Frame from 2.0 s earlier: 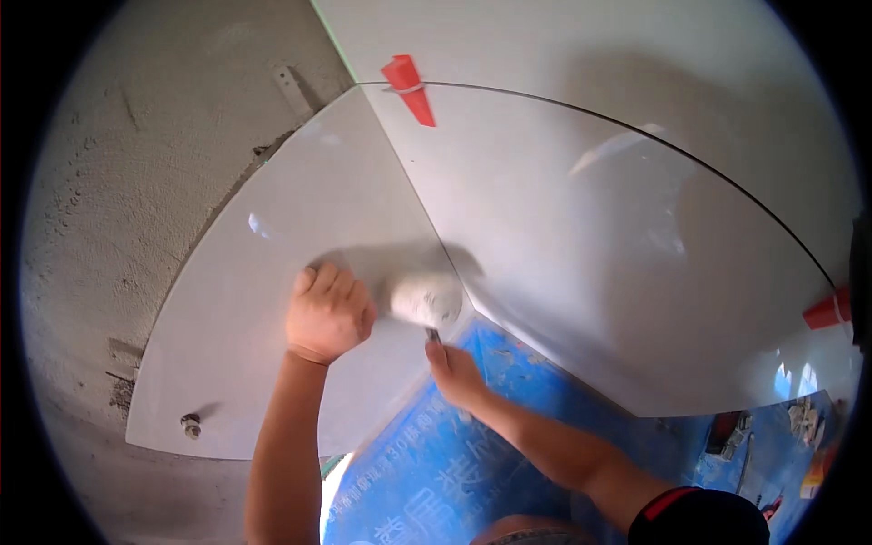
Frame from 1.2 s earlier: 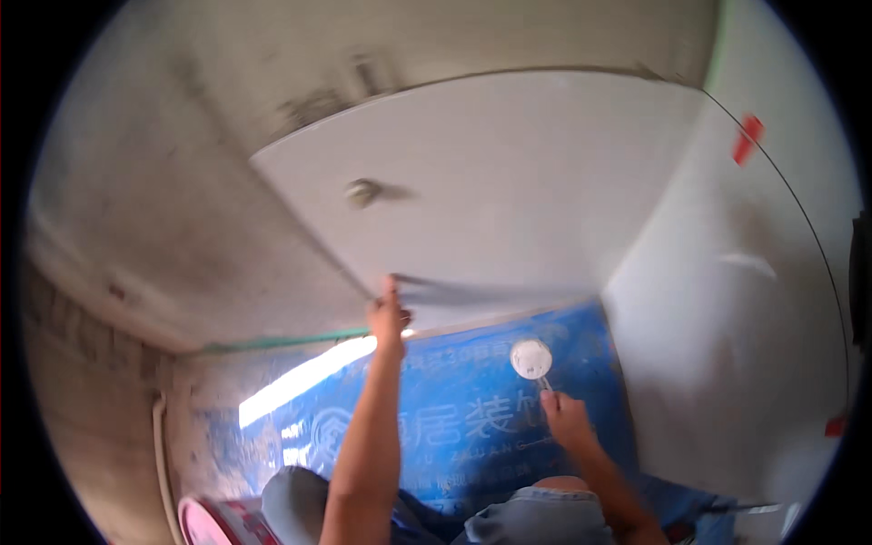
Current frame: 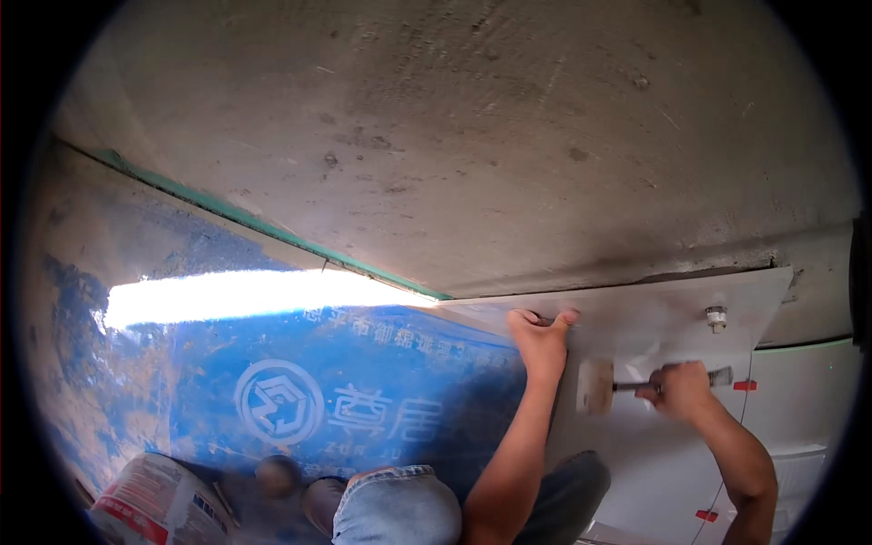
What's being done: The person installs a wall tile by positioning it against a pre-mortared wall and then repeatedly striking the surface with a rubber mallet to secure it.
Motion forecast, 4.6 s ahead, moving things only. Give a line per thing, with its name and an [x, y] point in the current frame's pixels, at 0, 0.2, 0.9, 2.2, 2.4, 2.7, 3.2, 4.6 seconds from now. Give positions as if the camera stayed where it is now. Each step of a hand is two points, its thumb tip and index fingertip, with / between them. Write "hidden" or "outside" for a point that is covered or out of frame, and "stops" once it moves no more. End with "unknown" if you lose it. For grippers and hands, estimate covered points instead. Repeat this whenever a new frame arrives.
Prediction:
white rubber mallet with black handle: [605, 387] [627, 377] [700, 390] [693, 375] [701, 378] [677, 375] [536, 463] [505, 428]
left hand: [568, 309]/[533, 318] [581, 312]/[549, 321] [623, 296]/[577, 305] [634, 290]/[591, 306] [641, 295]/[601, 302] [635, 284]/[591, 296] [653, 294]/[612, 302] [659, 315]/[631, 298]
right hand: [642, 392]/[659, 387] [655, 391]/[674, 388] [737, 390]/[756, 380] [722, 395]/[745, 385] [732, 387]/[756, 379] [694, 398]/[710, 401] [585, 471]/[591, 453] [564, 462]/[559, 461]

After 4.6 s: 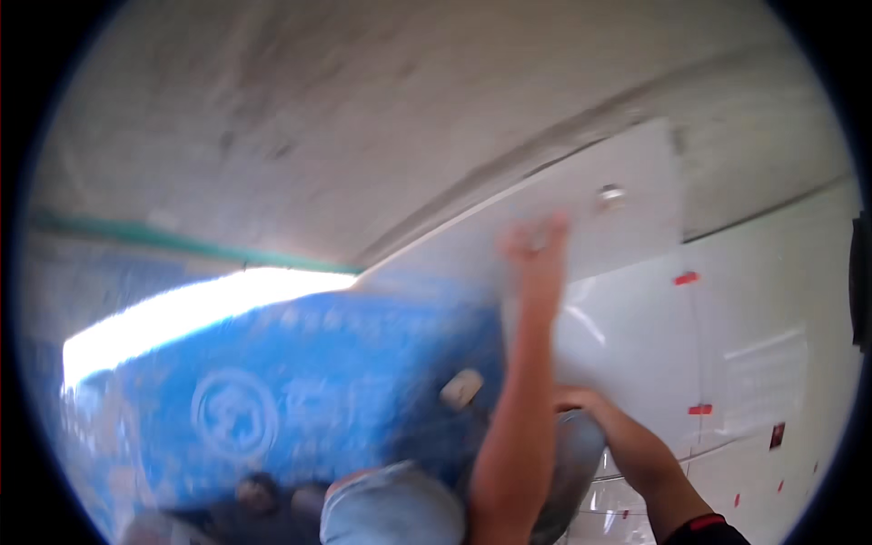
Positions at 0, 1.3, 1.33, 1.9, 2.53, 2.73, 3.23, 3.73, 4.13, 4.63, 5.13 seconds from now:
white rubber mallet with black handle: [465, 394] hidden hidden [654, 306] [723, 226] [792, 242] [776, 231] [655, 282] [756, 242] [702, 239] [609, 324]
left hand: [566, 230]/[536, 226] [545, 234]/[475, 204] [545, 234]/[475, 204] [541, 231]/[468, 206] [530, 237]/[466, 211] [547, 232]/[476, 206] [539, 230]/[467, 206] [551, 225]/[464, 210] [543, 228]/[458, 213] [542, 228]/[465, 213] [596, 242]/[562, 207]
right hand: [535, 409]/[531, 411] [491, 414]/[493, 416] [493, 414]/[494, 416] [651, 342]/[635, 355] [727, 269]/[719, 290] [775, 264]/[764, 278] [764, 262]/[753, 283] [664, 312]/[659, 338] [743, 271]/[722, 292] [686, 268]/[670, 293] [606, 344]/[594, 364]

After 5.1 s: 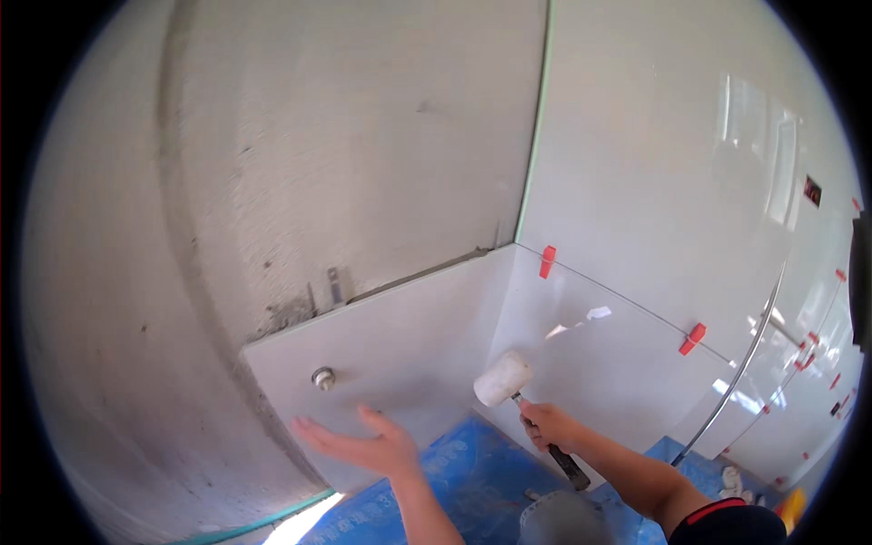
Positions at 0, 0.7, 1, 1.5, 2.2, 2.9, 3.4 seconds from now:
white rubber mallet with black handle: [508, 386] [506, 354] [498, 344] [497, 322] [473, 337] [459, 381] [432, 371]
left hand: [357, 405]/[294, 427] [406, 337]/[389, 292] [411, 335]/[393, 292] [408, 339]/[394, 294] [402, 343]/[388, 296] [378, 401]/[358, 372] [355, 419]/[335, 393]
right hand: [520, 403]/[526, 426] [500, 369]/[480, 384] [487, 354]/[472, 369] [495, 339]/[482, 356] [470, 351]/[463, 359] [424, 374]/[423, 357] [436, 392]/[424, 381]

